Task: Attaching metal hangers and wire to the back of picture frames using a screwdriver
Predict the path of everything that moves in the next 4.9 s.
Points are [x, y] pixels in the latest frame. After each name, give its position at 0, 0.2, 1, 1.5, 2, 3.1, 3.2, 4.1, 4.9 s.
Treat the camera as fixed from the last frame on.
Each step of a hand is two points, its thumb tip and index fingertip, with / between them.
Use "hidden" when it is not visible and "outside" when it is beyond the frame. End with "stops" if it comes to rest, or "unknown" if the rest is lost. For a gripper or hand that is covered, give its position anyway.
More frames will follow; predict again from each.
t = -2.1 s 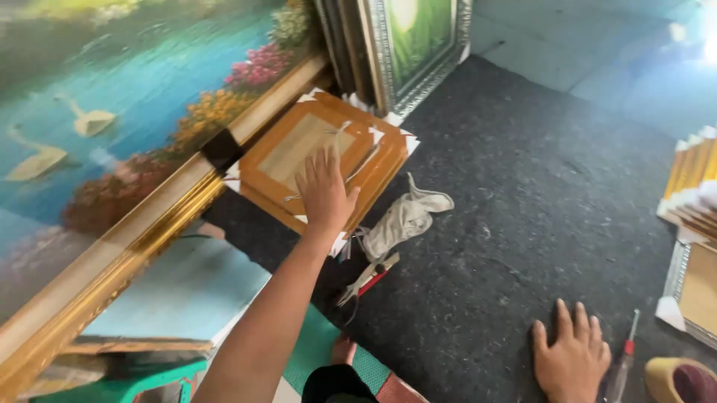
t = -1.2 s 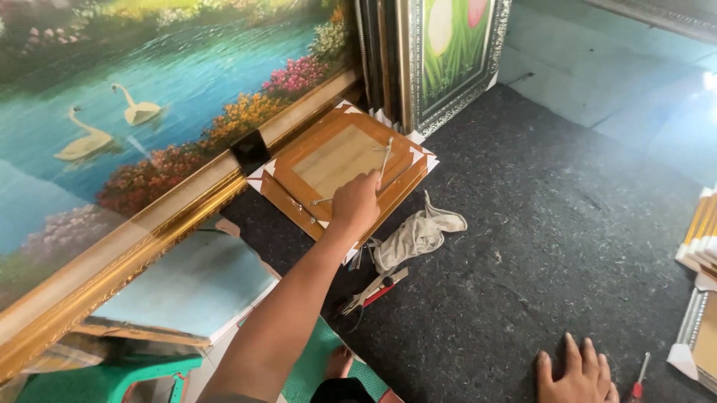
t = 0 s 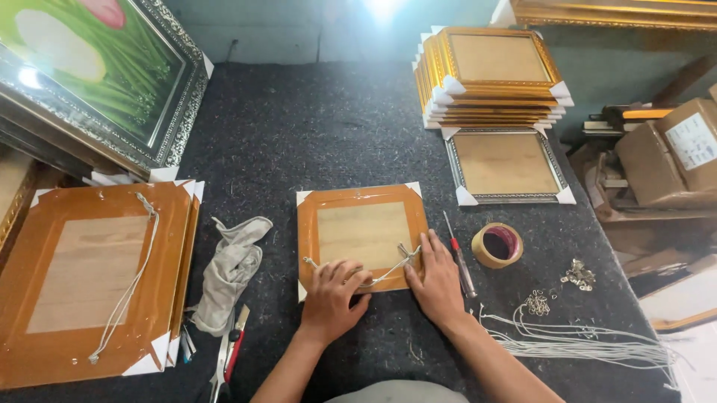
screwdriver with red and clear handle: [458, 252] [458, 252] [458, 252] [458, 252] [461, 246] [479, 244] [477, 242] [450, 228] [448, 228]
white cord with metal hangers: [379, 278] [381, 276] [348, 280] stops
left hand: [368, 294]/[369, 277] [369, 295]/[370, 274] [414, 260]/[411, 247] [410, 258]/[404, 251] [419, 261]/[421, 243] [417, 258]/[422, 242] [418, 260]/[419, 243] [418, 253]/[411, 251] [418, 249]/[413, 249]
right hand: [407, 266]/[422, 234] [412, 269]/[427, 233] [451, 278]/[460, 248] [418, 253]/[415, 247] [469, 271]/[474, 259] [505, 238]/[506, 239] [487, 235]/[497, 228] [474, 224]/[456, 213] [457, 220]/[453, 192]

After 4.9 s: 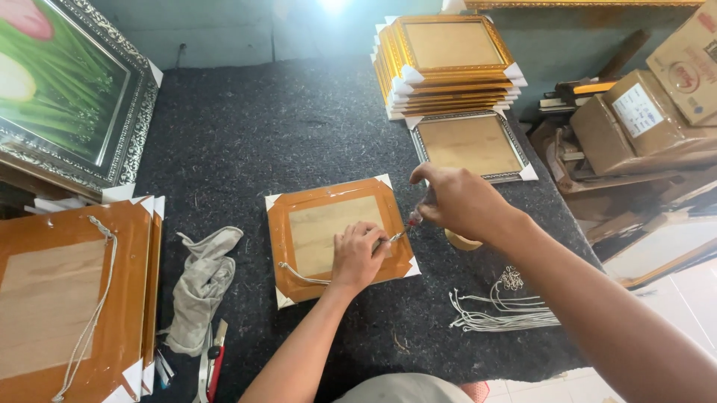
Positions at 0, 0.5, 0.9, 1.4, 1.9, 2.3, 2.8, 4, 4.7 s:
screwdriver with red and clear handle: [416, 218] [416, 218] [416, 216] [418, 219] [415, 220] [417, 220] [415, 218] [424, 233] [427, 233]
left hand: [390, 242]/[385, 242] [390, 242]/[386, 241] [390, 241]/[385, 241] [390, 240]/[385, 241] [390, 239]/[386, 240] [390, 239]/[386, 241] [391, 239]/[387, 240] [373, 232]/[374, 231] [357, 230]/[349, 227]
right hand: [423, 209]/[417, 182] [406, 214]/[417, 169] [424, 214]/[419, 195] [413, 199]/[438, 194] [435, 214]/[427, 211] [426, 203]/[427, 187] [439, 210]/[421, 210] [439, 233]/[443, 218] [436, 251]/[442, 239]

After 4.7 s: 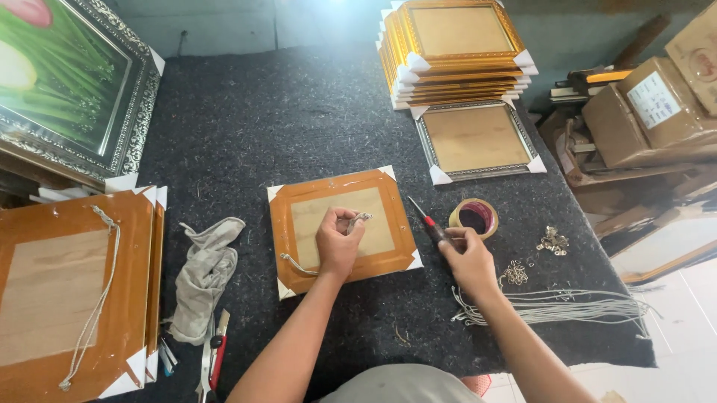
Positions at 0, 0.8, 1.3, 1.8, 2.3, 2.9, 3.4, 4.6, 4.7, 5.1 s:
screwdriver with red and clear handle: [432, 226] [431, 241] stops
white cord with metal hangers: [316, 272] [321, 273] [322, 273] [322, 273] [326, 275] [329, 275] [328, 275] [335, 276] stops
left hand: [361, 222]/[353, 219] [375, 228]/[367, 228] [379, 227]/[373, 221] [380, 224]/[378, 216] [379, 225]/[380, 218] [380, 227]/[378, 222] [390, 232]/[386, 223] stops
right hand: [441, 245]/[448, 232] [382, 212]/[380, 209] [385, 222]/[385, 207] [382, 224]/[381, 207] [384, 224]/[390, 211] [386, 228]/[388, 217] [492, 240]/[503, 233] [594, 299]/[589, 281] [593, 310]/[590, 303] [598, 299]/[579, 297]

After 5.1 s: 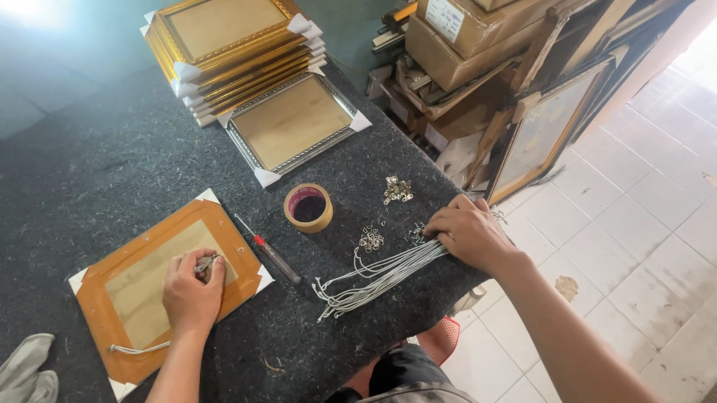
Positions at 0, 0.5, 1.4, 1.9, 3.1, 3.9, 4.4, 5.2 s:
screwdriver with red and clear handle: [266, 247] [266, 247] [266, 247] [266, 247] [266, 247] [266, 247] [266, 247] [240, 245]
white cord with metal hangers: [160, 346] [161, 347] [161, 346] [163, 345] [151, 350] [131, 371] [106, 387] [106, 387]
small pile of screws: [418, 234] [417, 233] [414, 222] [417, 219] [416, 227] stops
left hand: [217, 261]/[215, 255] [218, 260]/[215, 255] [218, 261]/[215, 257] [219, 261]/[216, 256] [219, 265]/[206, 253] [81, 362]/[76, 356] [101, 365]/[83, 357] [229, 330]/[204, 297]
right hand: [438, 231]/[426, 237] [421, 228]/[422, 223] [405, 225]/[417, 216] [416, 242]/[416, 212] [421, 200]/[420, 191] [159, 310]/[156, 298] [117, 341]/[110, 326] [256, 277]/[261, 266]

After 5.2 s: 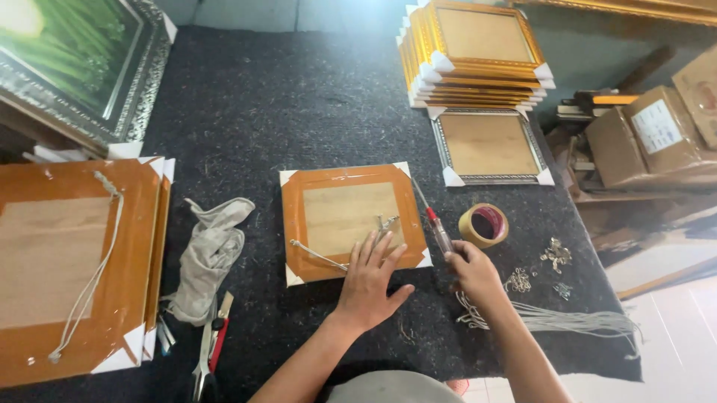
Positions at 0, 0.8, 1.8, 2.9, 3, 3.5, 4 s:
screwdriver with red and clear handle: [435, 222] [344, 226] [303, 219] [290, 223] [290, 225] [295, 222] [295, 218]
left hand: [411, 284]/[406, 248] [285, 251]/[286, 238] [285, 251]/[287, 234] [290, 253]/[284, 234] [291, 252]/[284, 235] [291, 254]/[289, 236] [291, 251]/[288, 238]
right hand: [448, 256]/[445, 248] [364, 220]/[361, 218] [305, 207]/[309, 202] [293, 224]/[289, 221] [298, 228]/[293, 226] [282, 205]/[302, 195] [302, 214]/[292, 205]

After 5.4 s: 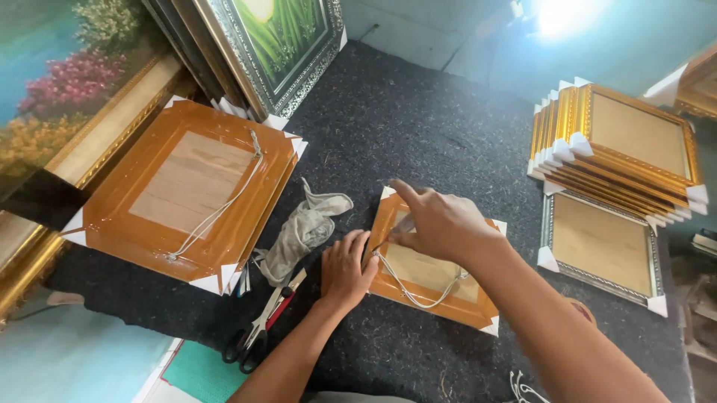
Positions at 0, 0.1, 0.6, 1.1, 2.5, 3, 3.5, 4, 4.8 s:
right hand: [395, 242]/[395, 188] [399, 217]/[422, 209] [418, 238]/[409, 248] [403, 211]/[410, 206] [415, 225]/[397, 233] [408, 217]/[409, 209] [414, 232]/[381, 228] [401, 231]/[391, 211] [411, 227]/[414, 205]

